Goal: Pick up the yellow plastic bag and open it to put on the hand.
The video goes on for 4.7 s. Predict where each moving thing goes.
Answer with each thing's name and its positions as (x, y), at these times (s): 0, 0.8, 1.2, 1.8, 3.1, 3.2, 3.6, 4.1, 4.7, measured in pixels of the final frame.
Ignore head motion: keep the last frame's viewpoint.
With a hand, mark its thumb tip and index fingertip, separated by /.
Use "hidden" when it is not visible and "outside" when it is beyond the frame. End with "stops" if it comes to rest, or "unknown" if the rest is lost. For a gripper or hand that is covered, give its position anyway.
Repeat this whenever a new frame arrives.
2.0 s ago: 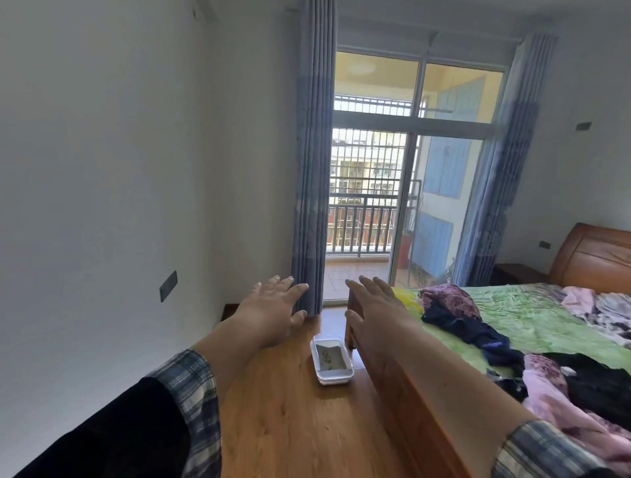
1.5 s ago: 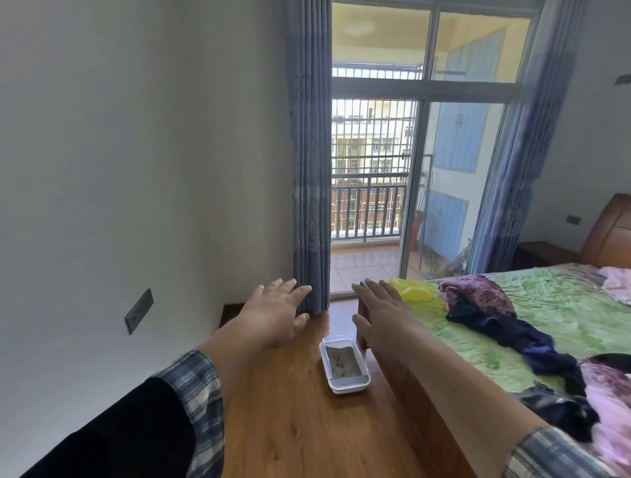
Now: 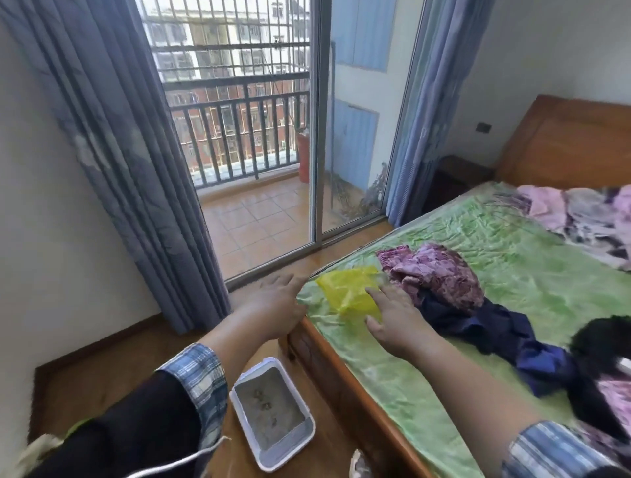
yellow plastic bag: (350, 289) (350, 289) (350, 289) (355, 289) (351, 201) (341, 203) (211, 238) (136, 293) (129, 330)
left hand: (307, 299)/(307, 271) (349, 270)/(345, 261) (340, 267)/(338, 261) (332, 278)/(330, 274) (313, 207)/(313, 205) (302, 211)/(300, 211) (162, 281)/(149, 269) (57, 285)/(57, 303) (79, 313)/(87, 305)
right hand: (366, 314)/(369, 283) (388, 282)/(389, 276) (373, 290)/(375, 291) (366, 297)/(364, 294) (403, 185)/(393, 190) (396, 171)/(378, 176) (253, 215)/(248, 208) (154, 301)/(149, 307) (127, 290)/(133, 255)

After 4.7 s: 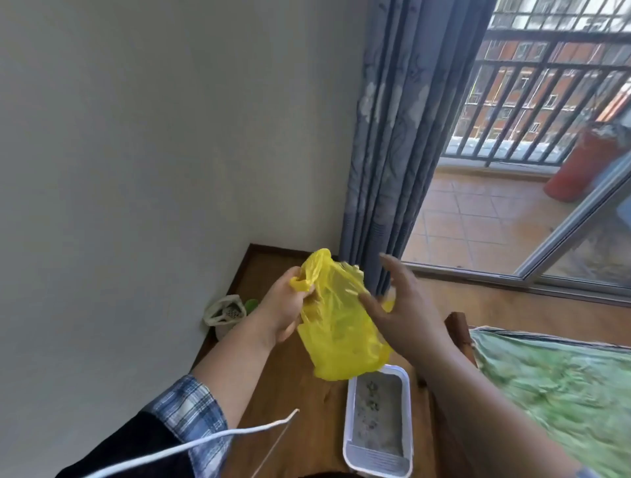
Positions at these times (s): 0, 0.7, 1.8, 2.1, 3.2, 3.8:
yellow plastic bag: (338, 320) (294, 318) (238, 270) (269, 271) (364, 240) (361, 221)
left hand: (313, 281)/(321, 276) (278, 268)/(277, 269) (211, 259)/(230, 254) (248, 262)/(249, 250) (338, 225)/(333, 217) (356, 196)/(359, 202)
right hand: (362, 292)/(382, 254) (308, 349)/(322, 348) (266, 272)/(266, 253) (305, 280)/(301, 272) (393, 242)/(395, 233) (384, 232)/(380, 235)

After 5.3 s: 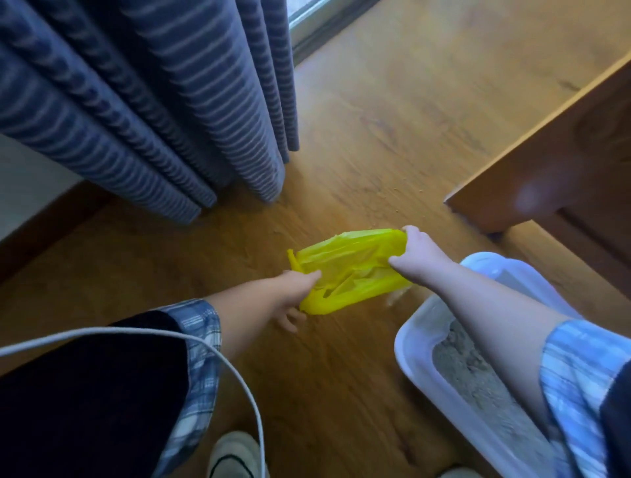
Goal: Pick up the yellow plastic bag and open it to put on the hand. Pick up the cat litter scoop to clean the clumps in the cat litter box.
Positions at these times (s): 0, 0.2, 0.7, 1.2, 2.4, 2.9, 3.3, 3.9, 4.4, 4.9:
yellow plastic bag: (350, 268) (359, 268) (368, 268) (363, 275) (356, 252) stops
left hand: (323, 270)/(305, 282) (323, 272)/(298, 285) (337, 275)/(345, 272) (332, 309)/(332, 251) (348, 260)/(343, 244) unknown
right hand: (393, 260)/(408, 236) (412, 235)/(415, 211) (403, 268)/(386, 263) (404, 294)/(387, 244) (405, 261)/(395, 248) unknown

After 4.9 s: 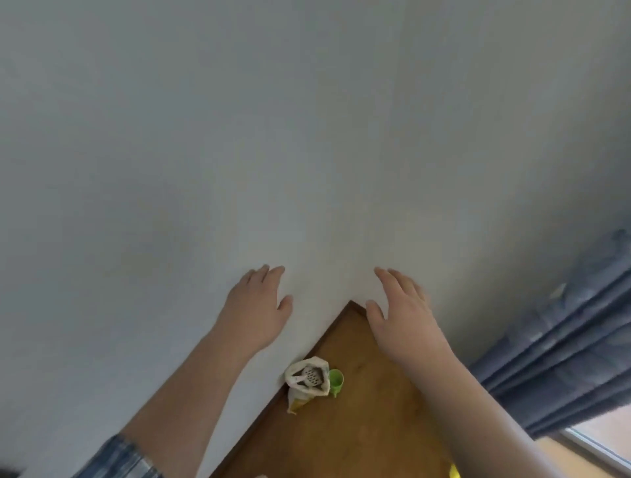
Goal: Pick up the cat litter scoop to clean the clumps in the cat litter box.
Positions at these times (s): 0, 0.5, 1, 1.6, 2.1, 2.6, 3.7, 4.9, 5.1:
white slotted litter scoop: (310, 376) (310, 376) (310, 376) (310, 376) (308, 376) (304, 379) (430, 380) outside outside
left hand: (289, 292)/(280, 263) (261, 271)/(262, 253) (289, 322)/(290, 312) (296, 376)/(297, 370) (292, 382)/(292, 377) (304, 383)/(298, 381) (372, 361)/(380, 343) outside outside
right hand: (371, 296)/(379, 262) (312, 268)/(319, 249) (327, 323)/(328, 313) (307, 384)/(307, 373) (303, 392)/(301, 383) (304, 384)/(301, 387) (419, 397)/(428, 395) outside outside

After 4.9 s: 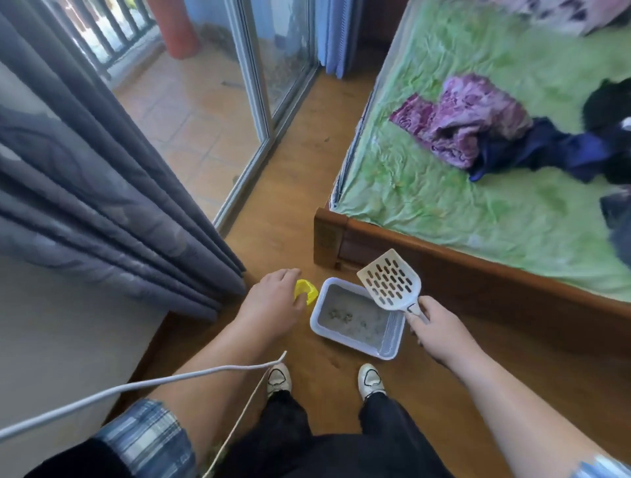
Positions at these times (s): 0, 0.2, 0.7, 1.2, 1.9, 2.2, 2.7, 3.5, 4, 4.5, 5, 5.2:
yellow plastic bag: (306, 291) (306, 291) (306, 291) (306, 291) (306, 291) (306, 291) (306, 291) (306, 291) (306, 291) (306, 291) (292, 301) (289, 299)
white slotted litter scoop: (392, 284) (402, 284) (372, 304) (350, 312) (345, 311) (342, 312) (332, 308) (340, 305) (344, 309) (329, 297) (294, 292) (289, 293)
left hand: (306, 289)/(300, 263) (302, 275)/(301, 254) (333, 308)/(334, 296) (325, 311)/(329, 294) (319, 321)/(327, 292) (319, 321)/(326, 292) (318, 320)/(326, 292) (328, 308)/(331, 285) (326, 303)/(334, 287) (317, 290)/(319, 274) (273, 308)/(276, 300) (273, 310)/(277, 300)
right hand: (409, 312)/(408, 309) (418, 317)/(418, 316) (384, 328)/(386, 328) (360, 318)/(365, 319) (360, 315)/(362, 316) (356, 316)/(358, 318) (340, 313)/(344, 313) (351, 312)/(354, 309) (355, 315)/(358, 312) (341, 301)/(345, 300) (312, 288)/(308, 286) (307, 291)/(302, 287)

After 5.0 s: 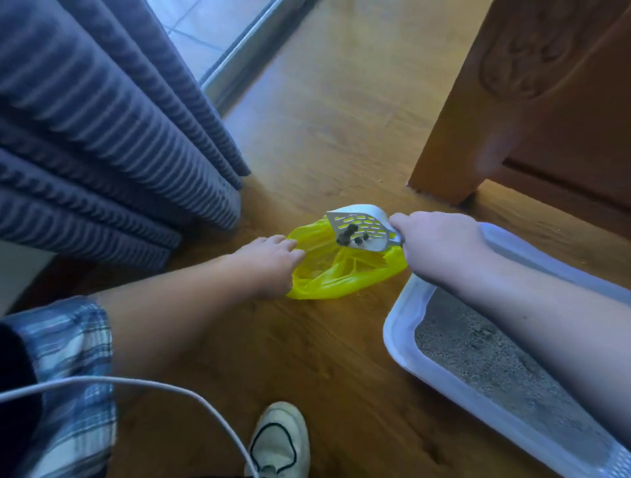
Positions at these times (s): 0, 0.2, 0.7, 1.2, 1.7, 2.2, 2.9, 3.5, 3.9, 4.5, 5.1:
yellow plastic bag: (340, 264) (332, 258) (364, 242) stops
white slotted litter scoop: (364, 228) (347, 232) (423, 185) (587, 309) (538, 359) (479, 330) (453, 309) (492, 314) (513, 318) (527, 302) (448, 233)
left hand: (289, 274)/(301, 254) (288, 279)/(304, 255) (369, 263)/(388, 233) (454, 288)/(480, 246) (443, 296)/(441, 280) (443, 296)/(443, 283) (435, 286)/(454, 274) (435, 288)/(450, 273) (435, 289)/(452, 274) (434, 288)/(451, 275) (372, 252)/(389, 240)
right hand: (411, 235)/(399, 229) (390, 243)/(376, 230) (476, 224)/(469, 218) (629, 336)/outside (578, 374)/(580, 377) (493, 342)/(502, 345) (468, 326)/(474, 328) (516, 340)/(530, 348) (539, 347)/(549, 355) (550, 337)/(562, 346) (476, 267)/(490, 274)

